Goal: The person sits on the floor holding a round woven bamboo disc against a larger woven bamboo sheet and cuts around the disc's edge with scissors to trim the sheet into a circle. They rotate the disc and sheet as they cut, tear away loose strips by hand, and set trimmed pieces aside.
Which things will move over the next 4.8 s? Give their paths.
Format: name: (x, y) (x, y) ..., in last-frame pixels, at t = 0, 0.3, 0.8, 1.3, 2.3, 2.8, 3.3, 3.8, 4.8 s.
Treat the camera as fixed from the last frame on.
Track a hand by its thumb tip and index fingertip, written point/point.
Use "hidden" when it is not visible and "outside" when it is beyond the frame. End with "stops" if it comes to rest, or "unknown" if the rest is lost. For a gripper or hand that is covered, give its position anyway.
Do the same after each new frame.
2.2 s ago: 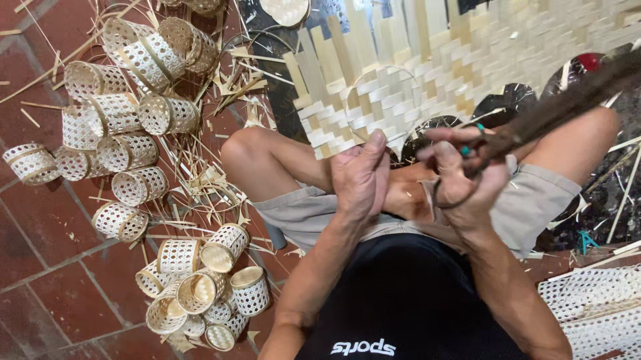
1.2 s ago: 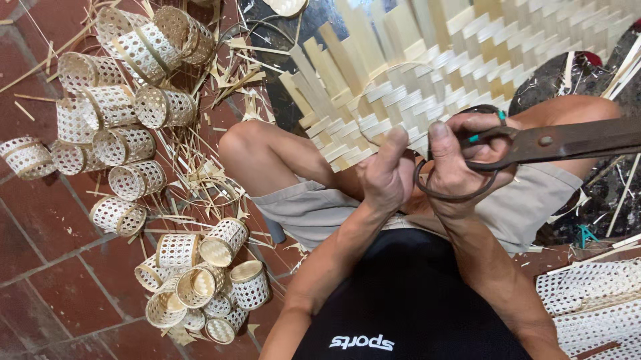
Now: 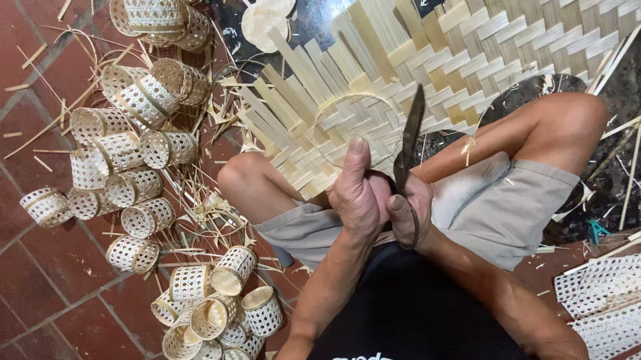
large dark metal scissors: (405, 165) (402, 164) (399, 168) (400, 173) (406, 182) (424, 186) (429, 189) (431, 197) (439, 196)
thin bamboo ring: (358, 132) (353, 136) (350, 145) (351, 154) (356, 168) (372, 180) (376, 187) (377, 194) (374, 209)
woven bamboo sheet: (421, 80) (420, 90) (419, 108) (412, 128) (421, 151) (381, 147) (367, 144) (365, 152) (367, 165)
left hand: (357, 145)/(346, 122) (352, 146)/(342, 128) (349, 160)/(343, 146) (349, 166)/(340, 150) (354, 178)/(348, 154) (363, 186)/(364, 159) (372, 193)/(374, 158) (369, 200)/(374, 165) (365, 216)/(366, 162)
right hand: (395, 203)/(381, 184) (399, 199)/(383, 191) (393, 197)/(384, 206) (396, 205)/(387, 213) (417, 218)/(386, 219) (435, 224)/(410, 228) (440, 228)/(422, 225) (443, 231)/(424, 225) (446, 227)/(439, 213)

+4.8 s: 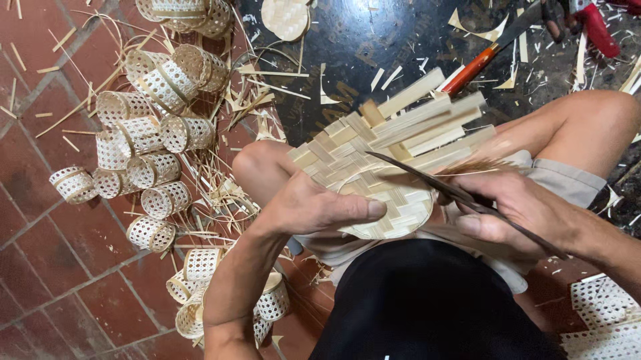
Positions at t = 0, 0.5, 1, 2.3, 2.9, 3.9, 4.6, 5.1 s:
large dark metal scissors: (453, 193) (454, 193) (446, 196) (525, 74) (588, 152) (459, 187) (458, 165) (452, 170)
thin bamboo ring: (386, 202) (383, 206) (381, 213) (378, 147) (421, 113) (379, 98) (408, 139) (403, 142)
woven bamboo sheet: (381, 158) (384, 166) (386, 175) (390, 103) (465, 70) (421, 55) (455, 108) (446, 115)
left hand: (376, 209)/(380, 154) (380, 216)/(384, 159) (373, 222)/(382, 168) (374, 146)/(394, 102) (440, 135)/(436, 119) (389, 108)/(382, 101) (418, 151)/(418, 142) (414, 154)/(415, 142)
right hand: (458, 224)/(452, 211) (464, 224)/(463, 212) (454, 223)/(442, 189) (422, 139)/(437, 129) (459, 139)/(491, 133) (476, 233)/(423, 204) (433, 219)/(424, 191) (438, 218)/(432, 204)

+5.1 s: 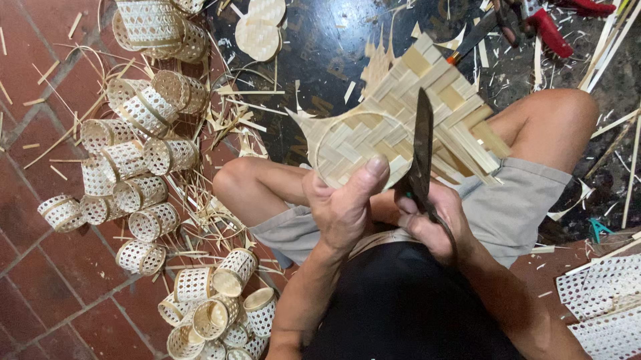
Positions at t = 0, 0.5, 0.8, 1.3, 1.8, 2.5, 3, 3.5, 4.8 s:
large dark metal scissors: (420, 175) (417, 177) (416, 181) (417, 182) (432, 189) (435, 193) (445, 196) (441, 205) (437, 210)
thin bamboo ring: (364, 152) (360, 163) (359, 167) (359, 169) (370, 175) (375, 180) (383, 189) (381, 203) (377, 224)
woven bamboo sheet: (401, 125) (396, 142) (389, 151) (387, 155) (383, 169) (379, 176) (384, 181) (382, 198) (382, 219)
left hand: (375, 163)/(375, 152) (370, 174)/(372, 162) (367, 181)/(374, 163) (369, 181)/(373, 166) (380, 192)/(387, 173) (382, 195)/(394, 174) (387, 207)/(402, 183) (380, 221)/(391, 202) (368, 241)/(391, 209)
right hand: (411, 222)/(404, 209) (418, 229)/(410, 217) (413, 230)/(406, 214) (413, 227)/(398, 208) (430, 235)/(407, 205) (440, 242)/(422, 224) (451, 241)/(429, 219) (446, 241)/(429, 220) (460, 236)/(456, 220)

